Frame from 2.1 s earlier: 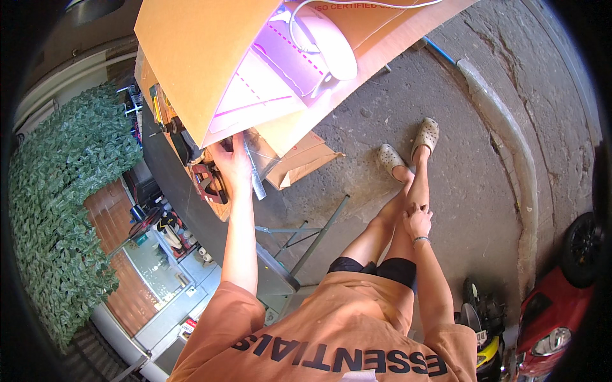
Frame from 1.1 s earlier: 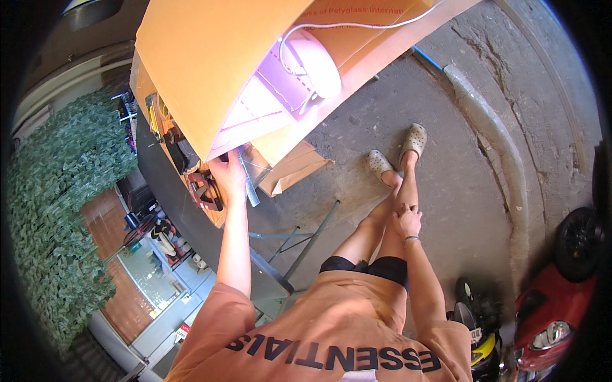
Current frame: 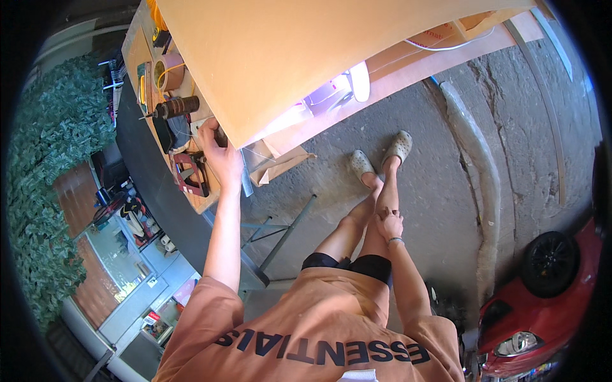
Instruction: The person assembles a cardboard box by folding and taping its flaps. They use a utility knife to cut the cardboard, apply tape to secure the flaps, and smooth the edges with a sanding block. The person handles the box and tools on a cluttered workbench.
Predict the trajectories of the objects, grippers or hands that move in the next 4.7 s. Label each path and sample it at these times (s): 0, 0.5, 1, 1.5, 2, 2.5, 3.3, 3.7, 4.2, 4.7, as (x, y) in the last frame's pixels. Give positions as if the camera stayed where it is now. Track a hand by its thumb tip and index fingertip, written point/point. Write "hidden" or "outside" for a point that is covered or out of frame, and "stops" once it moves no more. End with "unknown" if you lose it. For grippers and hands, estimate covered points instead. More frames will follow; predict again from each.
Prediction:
left hand: (237, 126)/(224, 122) (232, 126)/(223, 116) (234, 123)/(223, 115) (232, 122)/(223, 119) (229, 124)/(220, 118) (243, 120)/(230, 112) (339, 205)/(340, 194) (329, 217)/(331, 210) (351, 208)/(353, 199) (399, 215)/(409, 205)
right hand: (376, 217)/(386, 206) (374, 218)/(384, 207) (374, 217)/(383, 209) (373, 217)/(383, 209) (373, 217)/(383, 208) (392, 224)/(396, 219) (419, 190)/(420, 190) (413, 193)/(415, 192) (431, 203)/(433, 205) (464, 175)/(464, 178)

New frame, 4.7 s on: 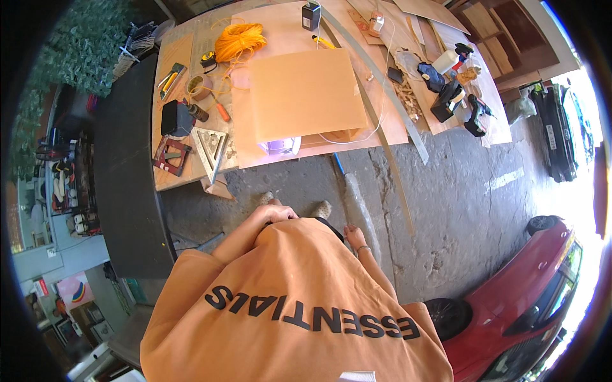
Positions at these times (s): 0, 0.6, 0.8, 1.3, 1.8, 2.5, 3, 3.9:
white UV lamp with short cord: hidden hidden hidden hidden hidden (283, 76) (283, 76) (288, 41)
left hand: (293, 231)/(300, 229) (289, 204)/(290, 206) (275, 210)/(275, 213) (257, 223)/(260, 225) (278, 259)/(286, 265) (287, 257)/(286, 261) (285, 228)/(279, 231) (286, 232)/(290, 238)
right hand: (343, 226)/(343, 230) (388, 198)/(384, 201) (408, 140)/(406, 144) (338, 10)/(343, 9) (309, 10)/(313, 8) (311, 5)/(315, 3) (295, 59)/(282, 63) (299, 31)/(291, 30)

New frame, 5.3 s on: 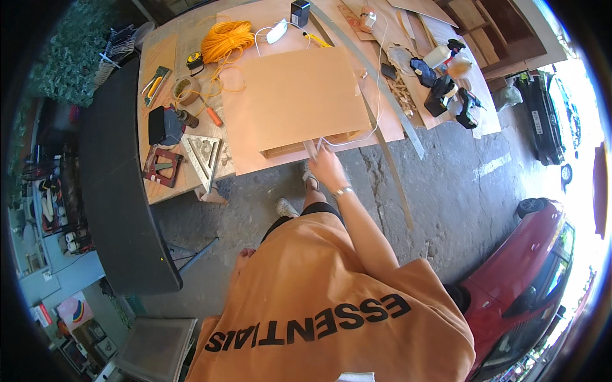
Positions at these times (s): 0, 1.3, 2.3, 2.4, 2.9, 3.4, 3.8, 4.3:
folded cardboard box: (302, 100) (302, 100) (291, 95) (286, 88) (303, 116) (307, 101) (289, 114) (292, 109)
white UV lamp with long cord: (312, 149) (402, 55) stops
short strip of masking tape: hidden hidden hidden hidden (275, 189) (361, 164) (346, 158) (342, 152)
left hand: (252, 248)/(254, 252) (262, 184)/(249, 173) (200, 117)/(221, 101) (193, 116)/(214, 95) (218, 97)/(248, 101) (242, 143)/(285, 128) (247, 162)/(282, 144) (316, 173)/(312, 164)
right hand: (313, 159)/(320, 154) (374, 126)/(368, 111) (381, 74)/(356, 79) (385, 73)/(354, 75) (362, 90)/(357, 94) (303, 43)/(307, 50) (276, 64)/(281, 66) (348, 147)/(344, 143)

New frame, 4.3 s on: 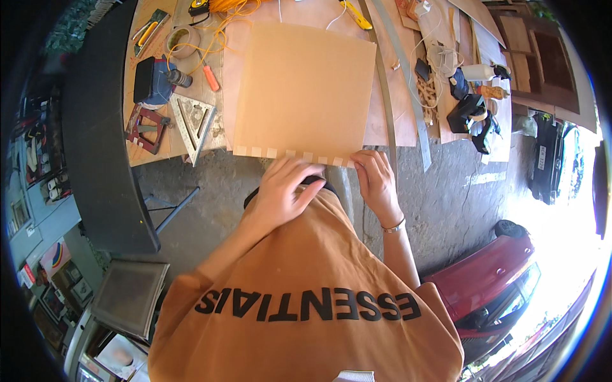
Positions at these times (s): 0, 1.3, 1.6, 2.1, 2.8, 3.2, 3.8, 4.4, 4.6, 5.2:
short strip of masking tape: (351, 163) hidden hidden (352, 163) (353, 163) (352, 166) (354, 170) (405, 141) (402, 141) hidden
left hand: (318, 181)/(316, 170) (335, 163)/(338, 155) (333, 164)/(336, 156) (331, 167)/(336, 146) (332, 166)/(338, 147) (332, 165)/(339, 146) (330, 164)/(338, 145) (328, 165)/(333, 146) (324, 167)/(327, 148) (317, 160)/(323, 144)
right hand: (359, 159)/(357, 154) (352, 170)/(343, 159) (351, 171)/(344, 160) (356, 164)/(354, 159) (357, 172)/(356, 168) (357, 176)/(353, 168) (362, 183)/(357, 176) (404, 139)/(415, 143) (406, 141)/(418, 148) (337, 169)/(331, 159)

